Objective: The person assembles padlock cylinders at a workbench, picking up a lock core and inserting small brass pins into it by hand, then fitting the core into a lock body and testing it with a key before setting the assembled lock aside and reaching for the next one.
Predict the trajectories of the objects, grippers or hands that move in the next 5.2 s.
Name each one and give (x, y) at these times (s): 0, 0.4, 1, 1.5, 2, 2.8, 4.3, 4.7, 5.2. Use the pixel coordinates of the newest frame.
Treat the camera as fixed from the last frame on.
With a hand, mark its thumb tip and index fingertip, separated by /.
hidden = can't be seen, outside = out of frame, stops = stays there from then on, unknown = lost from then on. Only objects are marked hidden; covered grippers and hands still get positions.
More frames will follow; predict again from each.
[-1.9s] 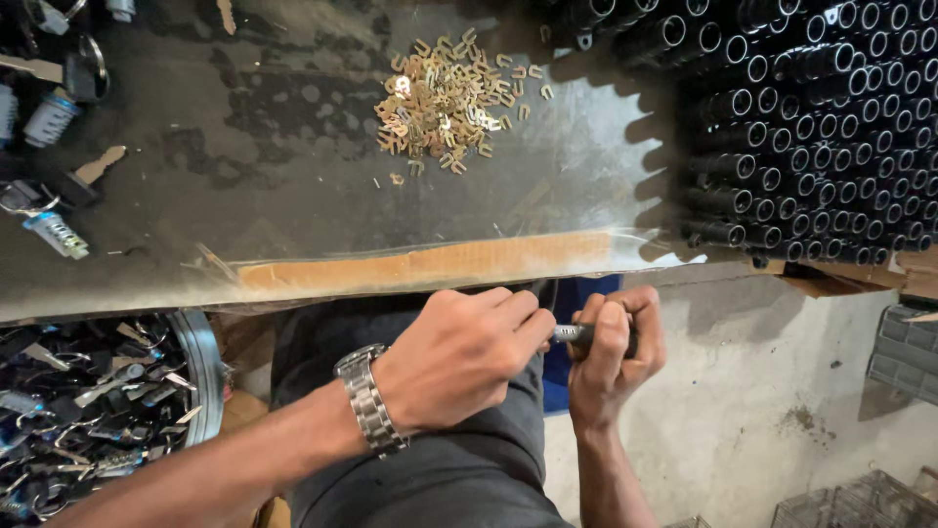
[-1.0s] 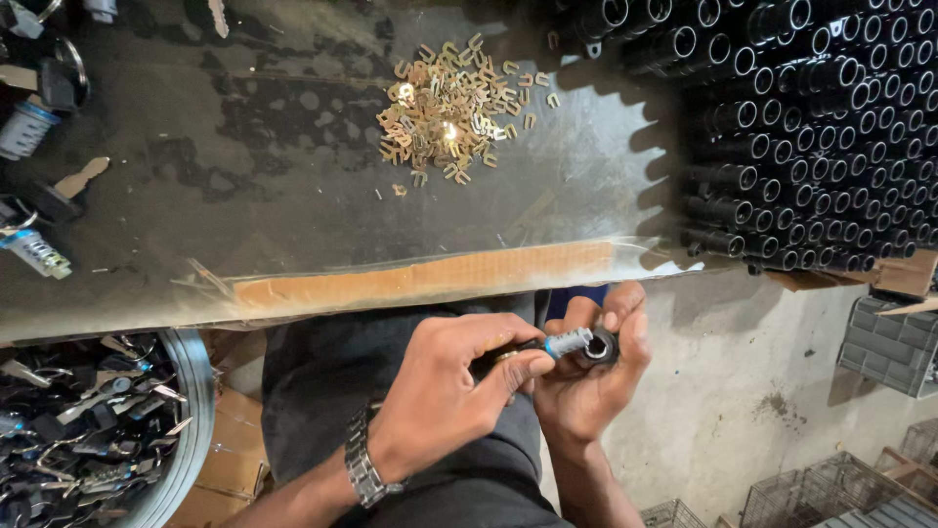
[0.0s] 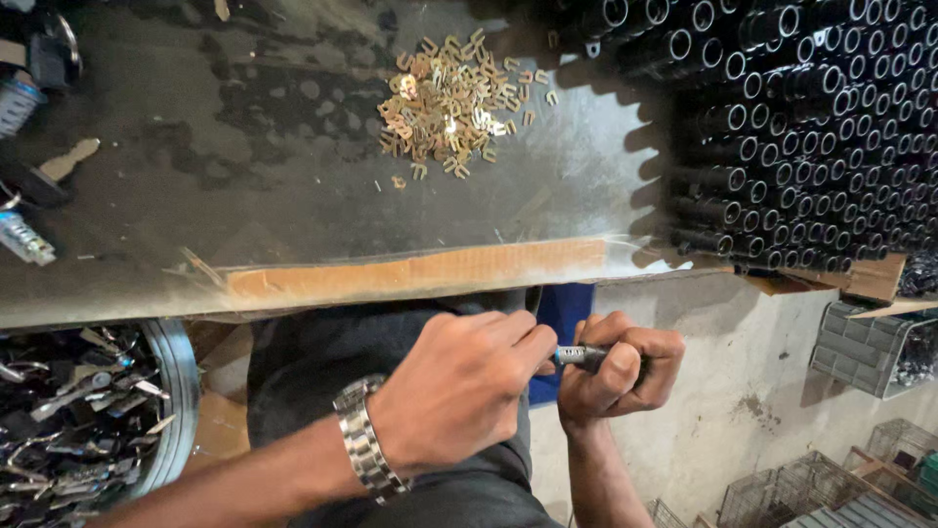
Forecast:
silver and blue lock core with keys: (566, 355) (560, 353) (467, 252) (473, 256) (487, 270) (438, 214) stops
black tubular lock body: (607, 361) (606, 364) (557, 252) (556, 275) (545, 284) (567, 297) (577, 328) (566, 327) (581, 306)
left hand: (525, 380)/(531, 365) (526, 372)/(525, 361) (444, 256)/(449, 287) (454, 266)/(465, 287) (467, 273)/(471, 315) (543, 324)/(547, 269) (563, 348)/(564, 304) (564, 352)/(554, 312) (516, 332)/(511, 264)
right hand: (634, 349)/(630, 345) (618, 339)/(617, 339) (568, 202)/(556, 226) (546, 256)/(511, 243) (525, 265)/(501, 250) (610, 266)/(575, 273) (621, 314)/(583, 307) (612, 315)/(577, 306) (606, 280)/(577, 295)

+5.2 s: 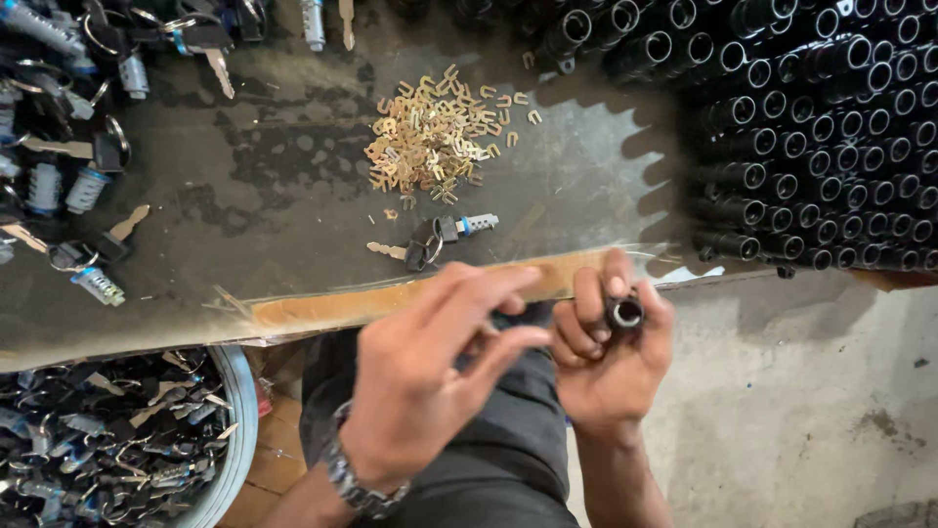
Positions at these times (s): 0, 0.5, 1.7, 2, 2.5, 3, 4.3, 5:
silver and blue lock core with keys: (457, 229) (458, 228) (501, 334) (519, 364) (533, 339) (529, 347) hidden hidden
black tubular lock body: (623, 309) (607, 319) (591, 326) (602, 335) (586, 339) (571, 347) hidden hidden
silver and blue lock core with keys: hidden hidden hidden hidden hidden hidden (233, 89) (295, 191)
left hand: (541, 339)/(529, 273) (443, 261)/(434, 225) (474, 337)/(508, 348) (499, 368)/(524, 394) (522, 348)/(528, 354) (523, 365)/(509, 362) (237, 100)/(216, 76) (282, 140)/(262, 141)
right hand: (649, 282)/(618, 298) (643, 289)/(611, 303) (633, 295)/(597, 306) (644, 305)/(611, 312) (622, 310)/(603, 313) (585, 299)/(576, 319) (512, 336)/(504, 327) (444, 329)/(440, 305)

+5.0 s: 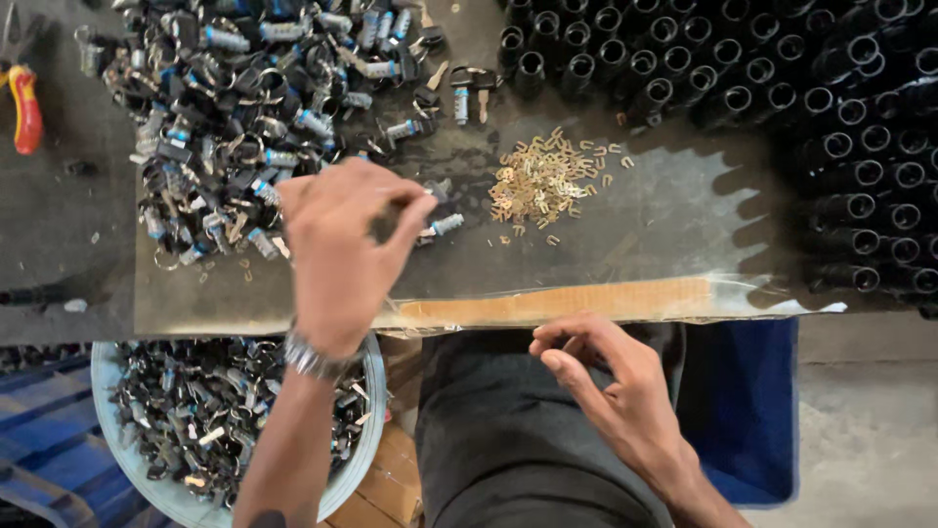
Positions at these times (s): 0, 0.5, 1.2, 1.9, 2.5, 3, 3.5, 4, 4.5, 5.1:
silver and blue lock core with keys: (425, 198) (583, 353) (628, 369) (611, 363) (606, 377) (594, 373) (594, 365) (593, 360) (598, 358) (554, 337)
small U-shaped brass clip: (553, 239) (553, 239) (560, 289) (566, 338) (569, 372) (573, 362) (582, 341) (579, 340) (588, 335) hidden
left hand: (436, 198)/(423, 199) (559, 411)/(565, 389) (523, 343)/(518, 310) (556, 351)/(556, 328) (555, 375)/(550, 357) (561, 367)/(552, 354) (565, 359)/(560, 347) (564, 355)/(558, 346) (576, 355)/(571, 343) (546, 347)/(553, 332)
right hand: (546, 356)/(543, 334) (600, 356)/(554, 362) (621, 374)/(619, 371) (602, 375)/(607, 370) (590, 387)/(628, 381) (588, 382)/(620, 382) (593, 380)/(619, 366) (592, 377)/(614, 363) (600, 372)/(621, 364) (648, 317)/(687, 254)

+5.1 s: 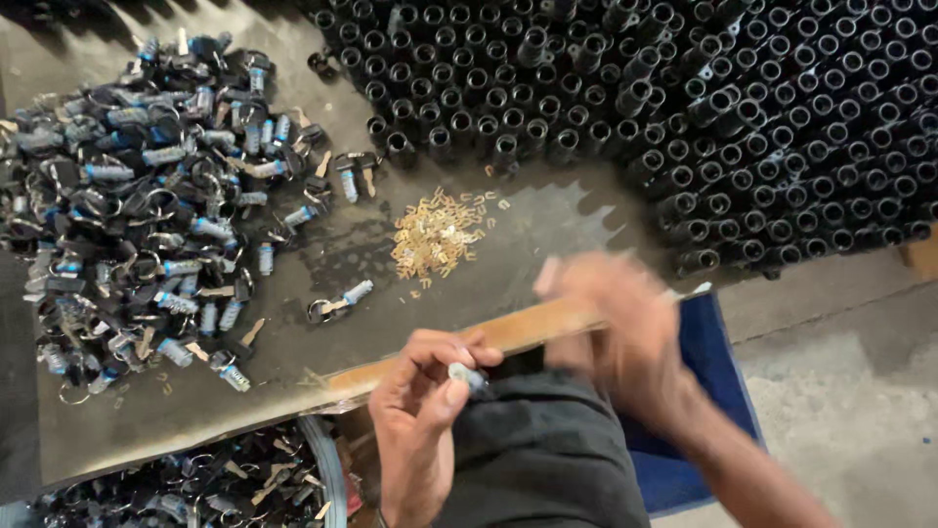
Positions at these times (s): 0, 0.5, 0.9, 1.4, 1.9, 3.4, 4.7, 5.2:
silver and blue lock core with keys: (467, 377) (441, 375) (450, 366) (469, 368) (483, 399) (552, 413) (545, 403) (552, 402)
black tubular lock body: (564, 147) (564, 147) (561, 205) (579, 356) (538, 365) (582, 399) (576, 400) (576, 395)
left hand: (462, 388)/(466, 373) (445, 378)/(444, 361) (446, 367)/(452, 351) (446, 383)/(477, 350) (466, 414)/(494, 431) (543, 433)/(523, 440) (532, 419)/(532, 427) (538, 424)/(523, 424)
right hand: (542, 337)/(555, 276) (573, 157)/(590, 122) (572, 235)/(590, 206) (635, 355)/(599, 327) (566, 359)/(564, 345) (577, 362)/(589, 383) (606, 360)/(611, 374) (599, 354)/(605, 369)

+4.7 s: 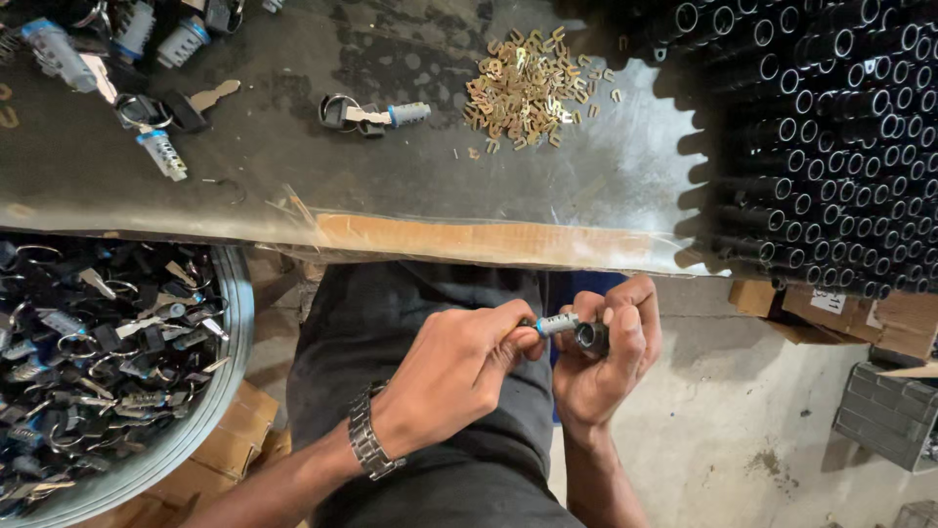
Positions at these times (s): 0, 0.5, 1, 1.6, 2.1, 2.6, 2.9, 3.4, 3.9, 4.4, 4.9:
silver and blue lock core with keys: (547, 326) (553, 328) (547, 338) (551, 319) (555, 326) (573, 347) (590, 342) hidden hidden hidden hidden
silver and blue lock core with keys: (390, 116) (390, 116) (390, 116) (390, 116) (390, 116) (390, 116) (390, 116) (390, 116) (390, 116) (518, 247) (499, 296)
black tubular lock body: (592, 336) (593, 330) (587, 338) (593, 326) (595, 330) (596, 351) (614, 350) hidden hidden hidden hidden
left hand: (527, 338)/(521, 344) (526, 343)/(514, 339) (514, 355)/(516, 339) (536, 332)/(525, 341) (519, 348)/(526, 330) (533, 365)/(547, 343) (507, 289)/(511, 251) (485, 260)/(468, 170) (383, 253)/(373, 246) (358, 258)/(365, 245) (428, 297)/(433, 280)
right hand: (630, 307)/(613, 319) (623, 298)/(609, 312) (584, 302)/(579, 321) (632, 294)/(611, 312) (604, 295)/(591, 309) (599, 311)/(594, 342) (620, 328)/(610, 333) (537, 319)/(533, 307) (403, 132)/(404, 96) (539, 242)/(497, 228) (528, 277)/(497, 290)

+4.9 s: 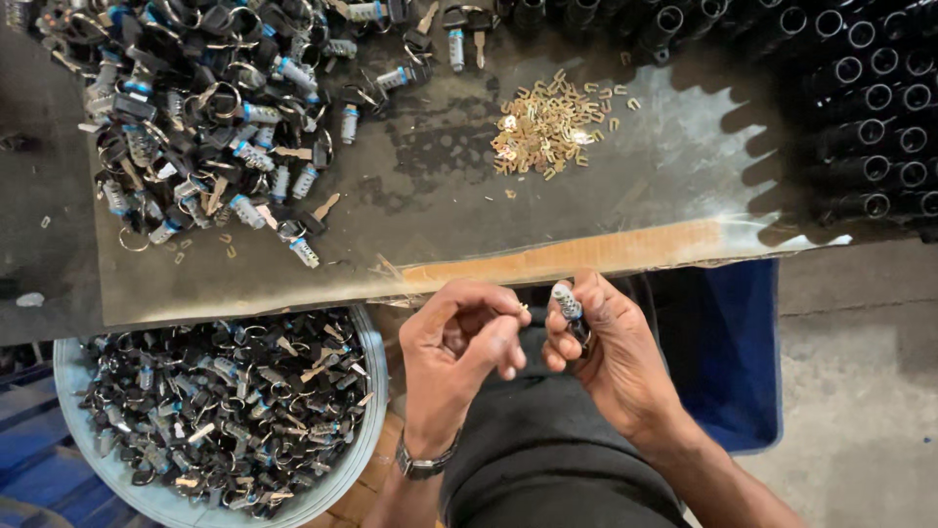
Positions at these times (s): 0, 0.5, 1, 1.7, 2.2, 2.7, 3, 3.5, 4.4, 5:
silver and blue lock core with keys: (570, 309) (578, 302) (579, 308) (583, 322) (563, 355) (492, 317) (497, 309) (564, 327) (602, 349) (757, 357)
black tubular lock body: (661, 31) (661, 31) (661, 31) (661, 31) (661, 31) (661, 31) (706, 46) (674, 320) (644, 349) (783, 370)
small U-shaped brass clip: (523, 308) (541, 307) (562, 295) hidden hidden hidden hidden hidden hidden hidden
left hand: (505, 321)/(506, 305) (530, 313)/(533, 296) (550, 307)/(545, 292) (560, 320)/(555, 298) (552, 356)/(564, 338) (496, 329)/(502, 306) (502, 311)/(517, 286) (545, 330)/(571, 351) (600, 371)/(598, 355) (608, 350)/(600, 309)
right hand: (600, 287)/(577, 305) (600, 301)/(571, 305) (598, 309)/(573, 312) (600, 322)/(590, 325) (570, 354)/(570, 355) (644, 37)/(708, 12) (671, 66)/(716, 31) (685, 336)/(689, 302) (652, 308)/(646, 324) (823, 330)/(796, 354)

